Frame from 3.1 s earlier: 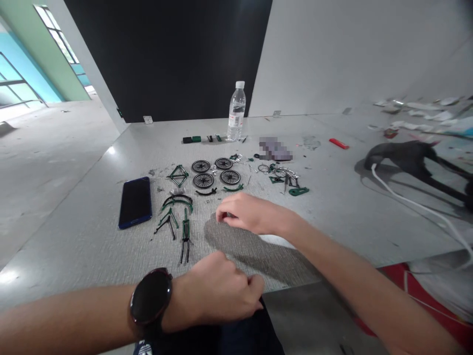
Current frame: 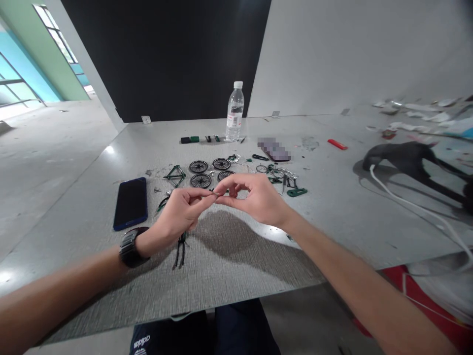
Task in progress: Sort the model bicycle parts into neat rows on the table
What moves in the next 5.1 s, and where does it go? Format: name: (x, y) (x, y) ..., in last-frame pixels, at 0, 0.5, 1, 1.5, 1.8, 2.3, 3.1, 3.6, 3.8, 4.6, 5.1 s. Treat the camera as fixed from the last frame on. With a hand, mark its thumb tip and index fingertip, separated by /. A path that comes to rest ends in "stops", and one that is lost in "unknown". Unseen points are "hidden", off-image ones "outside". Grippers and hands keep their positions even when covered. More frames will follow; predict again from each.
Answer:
tiny metal bicycle part: (215, 196) (215, 196) (214, 196) (215, 196) (214, 195) (214, 194) (213, 193) (217, 195) (217, 196) (220, 228) (219, 228)
left hand: (217, 195)/(220, 201) (216, 193)/(219, 201) (216, 193)/(216, 202) (215, 193)/(216, 203) (215, 193)/(219, 199) (215, 193)/(219, 200) (215, 191)/(216, 199) (216, 192)/(219, 199) (217, 192)/(219, 200) (209, 226)/(209, 234) (200, 236)/(212, 232)
right hand: (215, 200)/(215, 195) (216, 201)/(213, 195) (215, 201)/(213, 195) (216, 200)/(213, 195) (217, 197)/(213, 194) (218, 196)/(213, 195) (219, 196)/(211, 198) (229, 176)/(229, 180) (233, 173)/(233, 179) (228, 189)/(228, 194) (224, 204)/(226, 208)

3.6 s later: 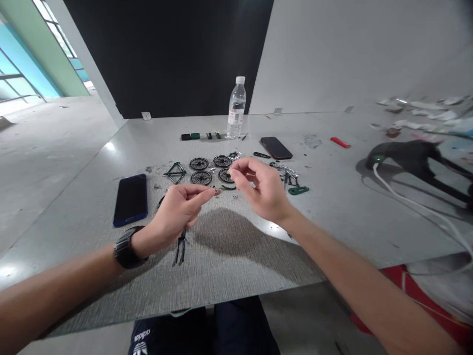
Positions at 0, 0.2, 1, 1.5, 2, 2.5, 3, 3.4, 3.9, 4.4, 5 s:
tiny metal bicycle part: (217, 192) (218, 194) (220, 225) stops
left hand: (217, 189)/(219, 196) (218, 189)/(219, 197) (209, 224)/(209, 232) (200, 233)/(213, 229) (251, 309)/(263, 290) (251, 268)/(244, 243) (243, 274)/(238, 235) (244, 272)/(240, 237) (240, 270)/(240, 238) (237, 265)/(238, 236) (238, 266)/(239, 236)
right hand: (230, 174)/(230, 177) (235, 170)/(234, 176) (229, 186)/(229, 192) (225, 201)/(226, 206) (227, 207)/(223, 212) (225, 205)/(223, 209) (227, 202)/(224, 205) (229, 200)/(225, 203) stops

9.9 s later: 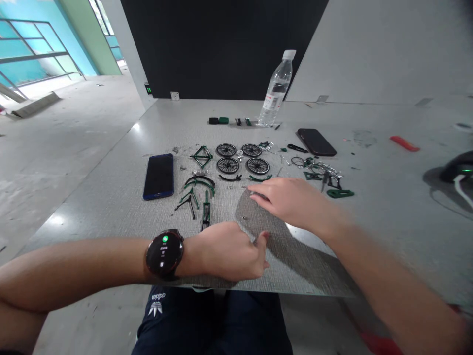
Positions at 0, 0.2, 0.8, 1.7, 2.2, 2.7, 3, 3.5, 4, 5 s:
tiny metal bicycle part: (245, 218) (245, 218) (245, 218) (245, 218) (245, 218) (245, 218) (244, 216) (249, 214) (248, 197) (250, 193)
right hand: (256, 194)/(249, 192) (256, 194)/(250, 192) (257, 192)/(250, 191) (257, 192)/(249, 191) (257, 193)/(250, 191) (258, 192)/(253, 192) (248, 210)/(247, 214) (250, 210)/(255, 215) (251, 192)/(253, 196) (257, 195)/(248, 195)

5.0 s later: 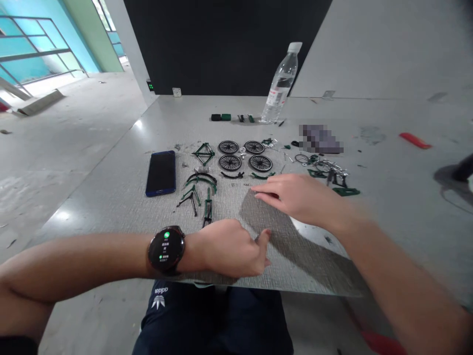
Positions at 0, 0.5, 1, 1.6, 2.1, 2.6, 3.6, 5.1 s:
tiny metal bicycle part: (253, 191) (253, 191) (255, 191) hidden hidden hidden hidden (252, 201)
right hand: (259, 193)/(250, 192) (259, 193)/(251, 192) (260, 191)/(253, 189) (257, 194)/(248, 189) (256, 195)/(249, 191) (257, 195)/(249, 192) (256, 196)/(247, 194) (256, 197)/(258, 204)

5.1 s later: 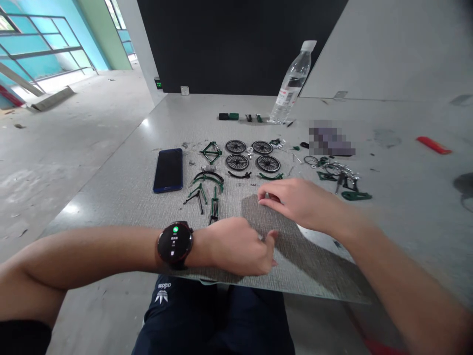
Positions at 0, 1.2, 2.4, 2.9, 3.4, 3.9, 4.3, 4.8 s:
tiny metal bicycle part: (259, 201) (256, 201) (262, 196) (260, 194) stops
left hand: (272, 261)/(274, 231) (273, 262)/(274, 231) (270, 263)/(276, 234) (272, 264)/(278, 235) (273, 264)/(278, 234) (267, 214)/(258, 203) (256, 208)/(251, 196) (253, 205)/(250, 193)
right hand: (264, 197)/(266, 204) (260, 197)/(264, 202) (268, 190)/(264, 190) (269, 201)/(261, 200) (268, 197)/(260, 195) unknown

